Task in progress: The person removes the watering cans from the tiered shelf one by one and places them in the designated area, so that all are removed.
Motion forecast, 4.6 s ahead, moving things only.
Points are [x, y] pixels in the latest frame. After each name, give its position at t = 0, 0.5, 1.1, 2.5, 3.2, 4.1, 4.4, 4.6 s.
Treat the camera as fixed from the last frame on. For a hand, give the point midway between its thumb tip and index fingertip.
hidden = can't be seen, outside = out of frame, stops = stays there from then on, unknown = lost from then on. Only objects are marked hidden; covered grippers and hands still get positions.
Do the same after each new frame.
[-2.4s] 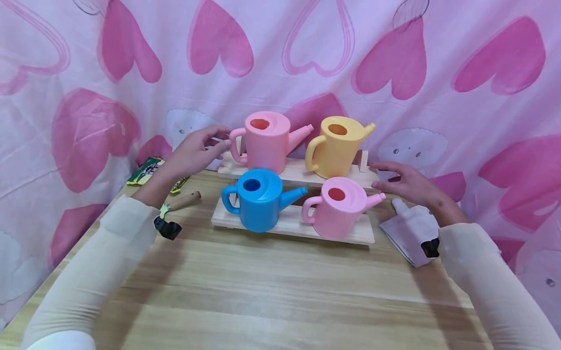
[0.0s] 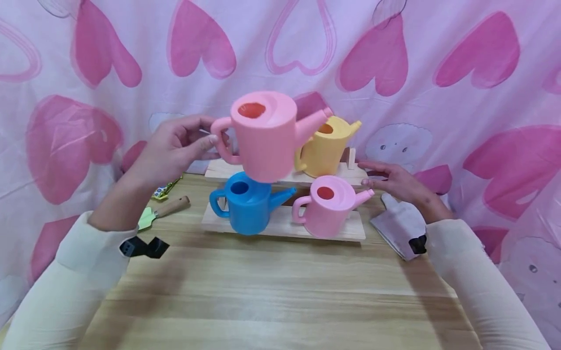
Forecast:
coral pink watering can: hidden [320, 197] [354, 262] [379, 259] stops

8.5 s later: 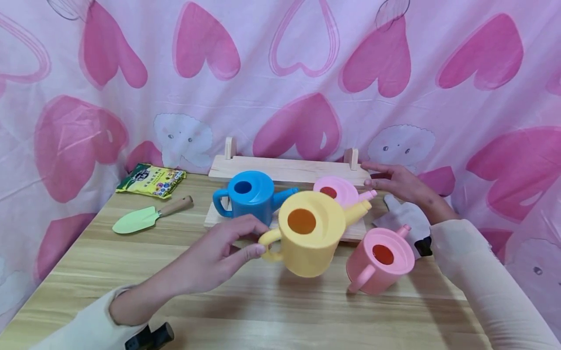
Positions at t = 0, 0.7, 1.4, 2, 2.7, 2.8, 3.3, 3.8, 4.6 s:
yellow watering can: [309, 233] [314, 266] stops
left hand: [271, 248] [282, 281] [289, 283] [289, 282] [287, 278] [284, 271] [247, 222] [219, 187] [220, 193]

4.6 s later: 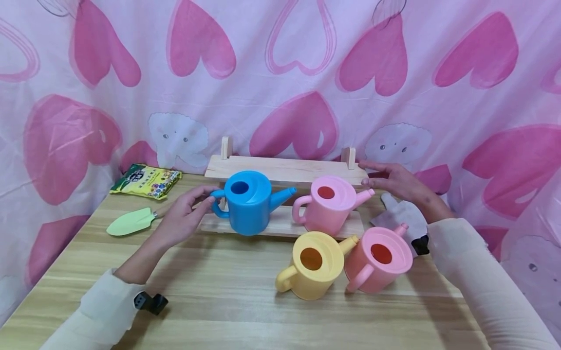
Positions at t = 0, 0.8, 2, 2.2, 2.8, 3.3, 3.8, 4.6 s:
blue watering can: [248, 203] [247, 198] [243, 242] [247, 250] [250, 252] stops
left hand: [217, 194] [213, 196] [206, 246] [210, 252] [216, 255] [219, 256] [218, 247] [264, 200]

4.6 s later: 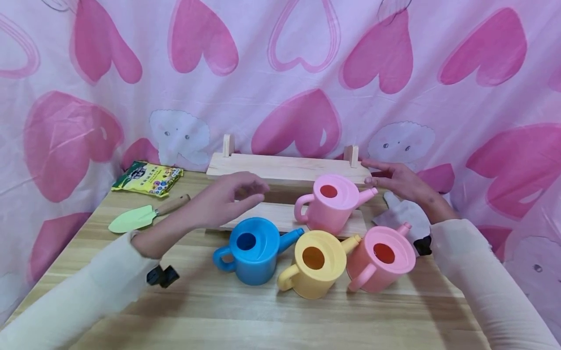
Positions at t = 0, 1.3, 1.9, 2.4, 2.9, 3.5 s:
light pink watering can: [332, 204] [332, 204] [333, 204] [333, 204] [326, 188] [261, 167]
left hand: [266, 199] [308, 208] [309, 206] [310, 204] [298, 184] [234, 164]

